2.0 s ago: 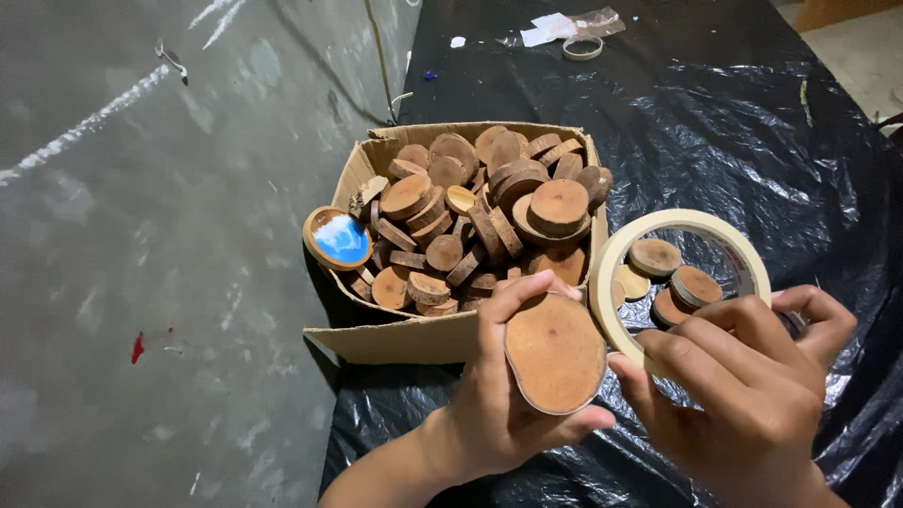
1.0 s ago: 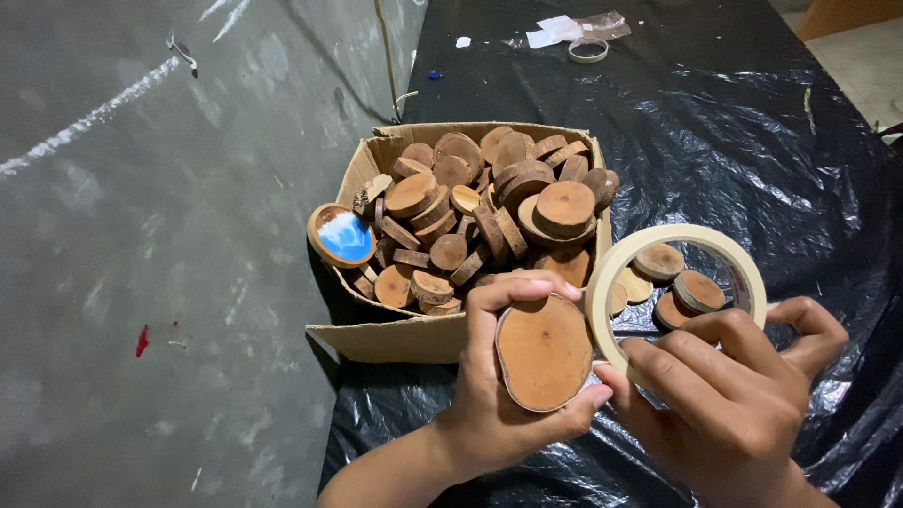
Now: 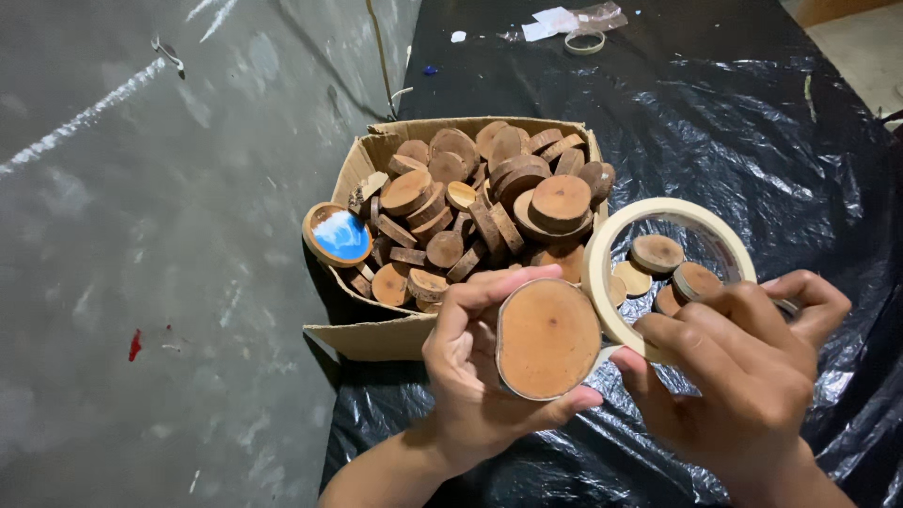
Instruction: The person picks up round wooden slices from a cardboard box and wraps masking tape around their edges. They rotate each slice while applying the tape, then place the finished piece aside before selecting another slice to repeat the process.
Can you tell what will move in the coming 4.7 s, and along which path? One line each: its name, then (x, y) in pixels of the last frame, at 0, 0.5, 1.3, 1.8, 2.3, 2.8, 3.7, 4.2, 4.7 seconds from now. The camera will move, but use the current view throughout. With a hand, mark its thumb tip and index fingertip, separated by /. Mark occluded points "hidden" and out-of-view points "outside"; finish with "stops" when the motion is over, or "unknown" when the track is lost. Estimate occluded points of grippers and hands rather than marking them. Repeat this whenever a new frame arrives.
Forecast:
masking tape roll: (670, 278) (684, 288) (680, 293) (680, 290) (686, 289) (674, 298) (674, 276) (672, 278) (657, 290)
left hand: (590, 406)/(520, 283) (567, 398)/(503, 287) (579, 439)/(520, 301) (579, 435)/(521, 299) (603, 410)/(532, 289) (589, 369)/(540, 280) (580, 399)/(529, 306) (584, 408)/(528, 308) (590, 373)/(504, 306)
right hand: (612, 341)/(645, 340) (602, 351)/(643, 361) (607, 350)/(651, 368) (610, 348)/(647, 362) (613, 337)/(650, 363) (595, 347)/(622, 354) (603, 343)/(646, 348) (606, 345)/(629, 335) (595, 338)/(614, 338)

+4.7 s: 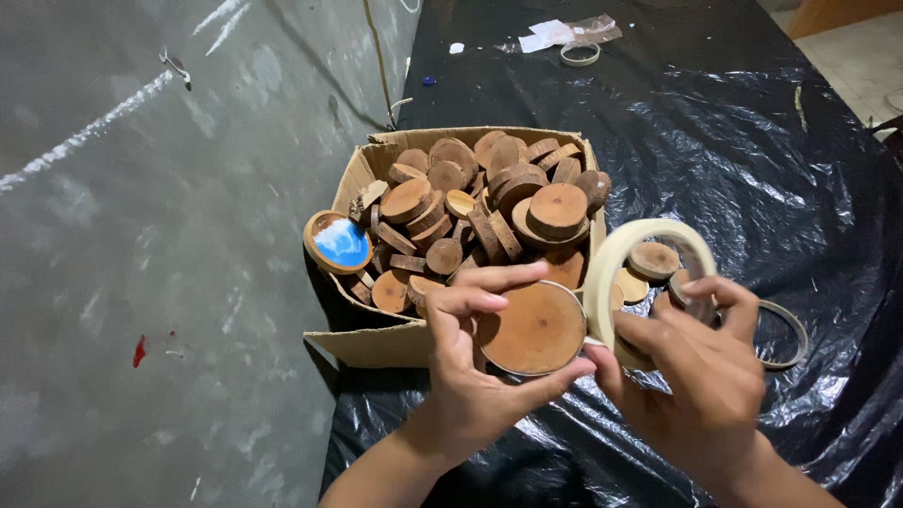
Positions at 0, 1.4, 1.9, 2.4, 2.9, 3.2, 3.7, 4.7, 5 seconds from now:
masking tape roll: (650, 294) (656, 285) (660, 295) (658, 295) (619, 301) (641, 306) (637, 309) (640, 322) (627, 347)
orange-brown wood slice: (532, 329) (541, 357) (538, 363) (541, 362) (531, 364) (530, 337) (523, 345) (527, 355) (518, 384)
left hand: (585, 374)/(501, 309) (583, 400)/(514, 339) (572, 407)/(510, 332) (577, 411)/(514, 337) (588, 412)/(497, 333) (577, 377)/(522, 300) (567, 380)/(504, 319) (580, 384)/(522, 321) (560, 421)/(489, 374)
right hand: (590, 341)/(609, 340) (607, 356)/(613, 328) (611, 357)/(603, 355) (615, 351)/(608, 347) (601, 370)/(586, 339) (585, 362)/(586, 332) (585, 380)/(586, 367) (582, 391)/(581, 376) (554, 419)/(566, 408)

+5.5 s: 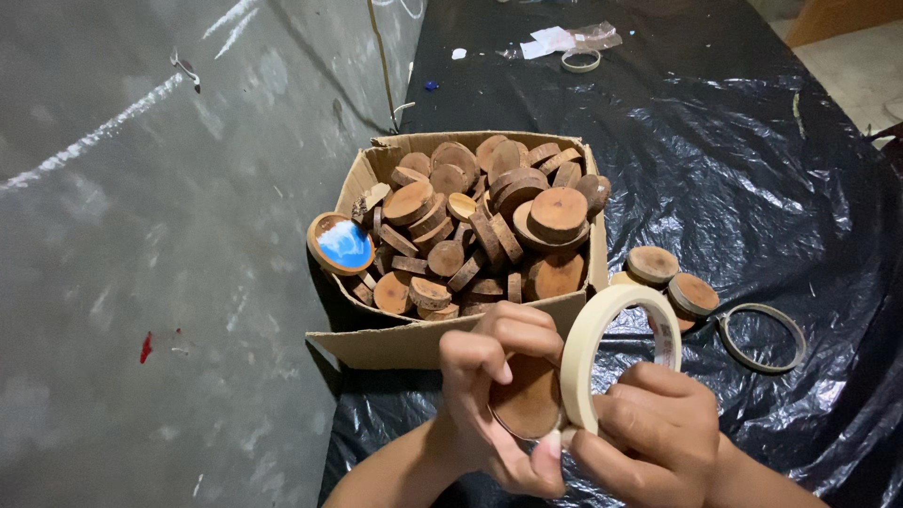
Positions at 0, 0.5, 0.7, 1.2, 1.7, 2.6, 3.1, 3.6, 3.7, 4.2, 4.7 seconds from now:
masking tape roll: (621, 358) (667, 315) (607, 312) (683, 247) (695, 235) (720, 211) (705, 221) (637, 246) (648, 247) (675, 254) (628, 283)
orange-brown wood slice: (526, 397) (526, 345) (530, 336) (624, 249) (652, 270) stops
thick pale wood slice: (505, 237) (505, 237) (505, 237) (505, 237) (505, 237) (497, 252) (488, 241) (525, 290) (518, 292) (520, 290) (509, 300)
left hand: (551, 428)/(493, 376) (505, 322)/(511, 290) (507, 328)/(515, 281) (507, 283)/(511, 219) (471, 258)/(469, 227) (526, 283)/(498, 210) (515, 260)/(470, 201) (526, 289)/(534, 211) (525, 293)/(525, 208) (546, 299)/(525, 219) (527, 302)/(530, 235)
right hand: (566, 440)/(579, 437) (658, 389)/(660, 364) (544, 396)/(598, 307) (650, 260)/(670, 225) (685, 218)/(693, 211) (718, 222)/(718, 202) (698, 243)/(699, 215) (648, 304)/(646, 288) (655, 310)/(632, 322) (648, 335)/(606, 328) (618, 327)/(586, 307)

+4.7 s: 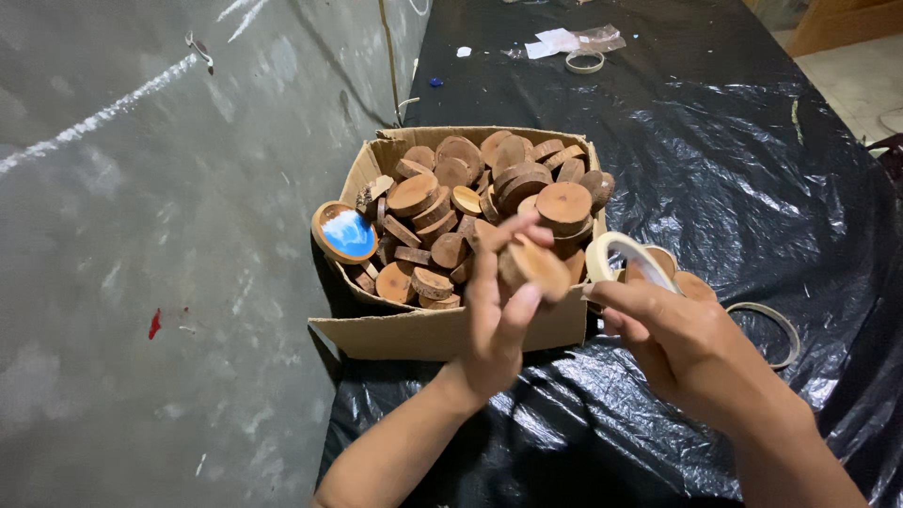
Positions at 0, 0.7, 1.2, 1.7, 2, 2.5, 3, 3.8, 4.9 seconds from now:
masking tape roll: (632, 275) (668, 252) (635, 277) (632, 284) (632, 287) (643, 303) (636, 308) (637, 309) (648, 311)
thick pale wood slice: (536, 270) (549, 292) (568, 260) (580, 271) (586, 274) (587, 275) (592, 277) (601, 277) (613, 276)
left hand: (535, 291)/(537, 226) (539, 299)/(564, 241) (556, 294)/(535, 225) (577, 315)/(530, 245) (587, 327)/(525, 256) (589, 326)/(518, 264) stops
right hand: (621, 318)/(591, 298) (638, 286)/(635, 281) (627, 303)/(623, 303) (611, 315)/(611, 306) (607, 321)/(610, 306) (613, 324)/(620, 320) (608, 321)/(621, 313) (610, 324)/(622, 327) (607, 338)/(601, 324)

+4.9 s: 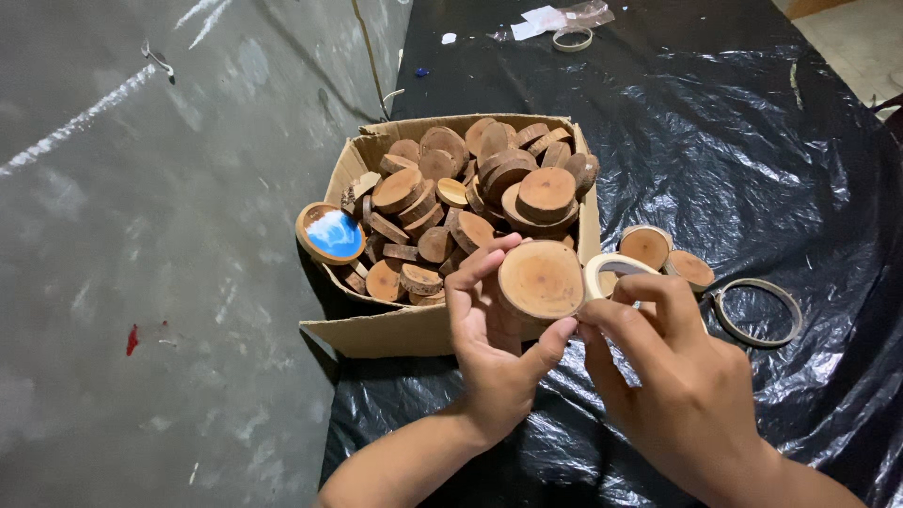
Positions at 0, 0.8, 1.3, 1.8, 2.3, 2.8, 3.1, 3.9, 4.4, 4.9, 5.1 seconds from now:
masking tape roll: (632, 299) (624, 298) (636, 254) (641, 265) (646, 292) (653, 284) (660, 286) (619, 285) (622, 270) (627, 271) (631, 276)
thick pale wood slice: (540, 281) (511, 287) (527, 285) (515, 276) (523, 288) (536, 295) (544, 295) (513, 288) (521, 289) (527, 283) (530, 281)
left hand: (567, 322)/(499, 261) (550, 332)/(466, 280) (556, 332)/(486, 263) (544, 321)/(474, 255) (554, 341)/(480, 268) (557, 343)/(500, 264) (564, 348)/(510, 260) (553, 340)/(489, 242) (542, 348)/(500, 242) (571, 347)/(513, 228) (571, 327)/(517, 224)
right hand: (592, 328)/(584, 315) (573, 339)/(605, 254) (603, 306)/(587, 234) (610, 309)/(590, 312) (616, 326)/(612, 319) (606, 317)/(607, 310) (610, 324)/(624, 289) (571, 323)/(583, 265) (585, 307)/(571, 256) stops

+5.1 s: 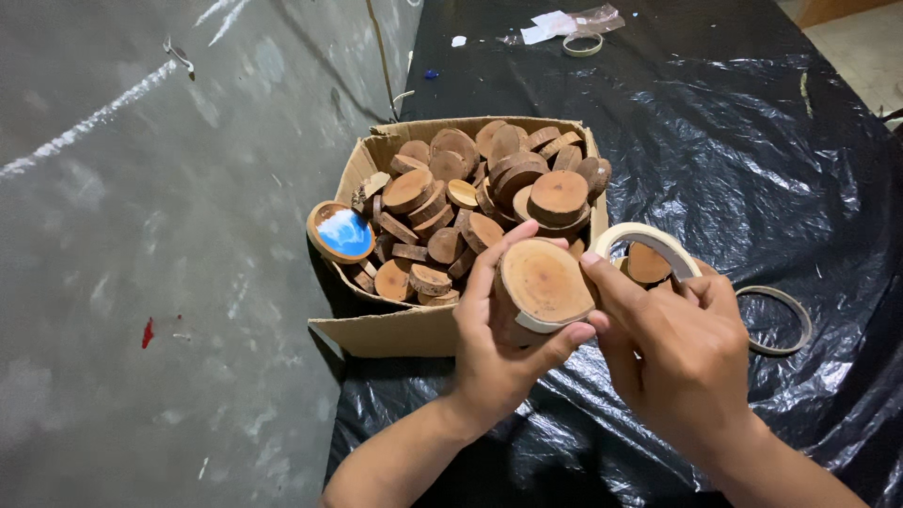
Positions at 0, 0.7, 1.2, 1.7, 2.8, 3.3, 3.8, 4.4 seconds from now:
masking tape roll: (645, 281) (644, 280) (641, 284) (635, 278) (661, 270) (668, 280) (672, 289) (683, 301)
thick pale wood slice: (545, 284) (537, 281) (541, 283) (529, 290) (537, 301) (548, 307) (544, 295) (529, 289)
left hand: (586, 330)/(532, 226) (533, 322)/(526, 227) (585, 342)/(529, 227) (549, 353)/(518, 236) (558, 358)/(531, 247) (564, 359)/(513, 234) (572, 349)/(532, 237) (564, 350)/(502, 238)
right hand: (602, 313)/(589, 262) (589, 312)/(586, 262) (590, 314)/(585, 267) (601, 325)/(597, 269) (617, 318)/(606, 268) (618, 325)/(602, 284) (603, 324)/(601, 294) (611, 345)/(615, 342)

